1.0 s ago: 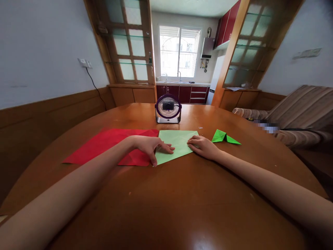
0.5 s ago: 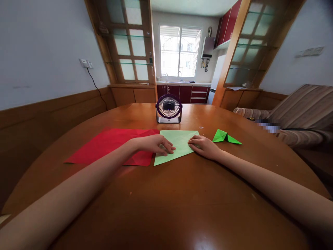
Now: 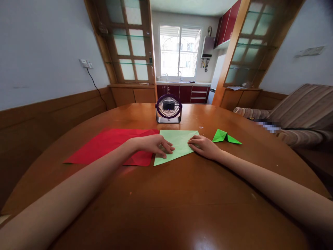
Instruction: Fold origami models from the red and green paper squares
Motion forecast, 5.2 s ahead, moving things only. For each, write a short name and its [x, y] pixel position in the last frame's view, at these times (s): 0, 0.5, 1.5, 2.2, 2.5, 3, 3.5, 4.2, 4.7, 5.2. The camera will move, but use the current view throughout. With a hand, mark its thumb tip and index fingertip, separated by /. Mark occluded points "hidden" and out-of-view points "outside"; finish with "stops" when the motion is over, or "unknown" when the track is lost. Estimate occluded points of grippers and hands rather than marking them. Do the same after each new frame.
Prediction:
left hand: [167, 160]/[174, 155] [163, 163]/[174, 154] [163, 163]/[174, 155] [158, 167]/[175, 155] [158, 167]/[173, 155] [153, 170]/[157, 174] [157, 170]/[155, 175] [166, 170]/[172, 163] [180, 165]/[185, 161] [184, 162]/[187, 160]

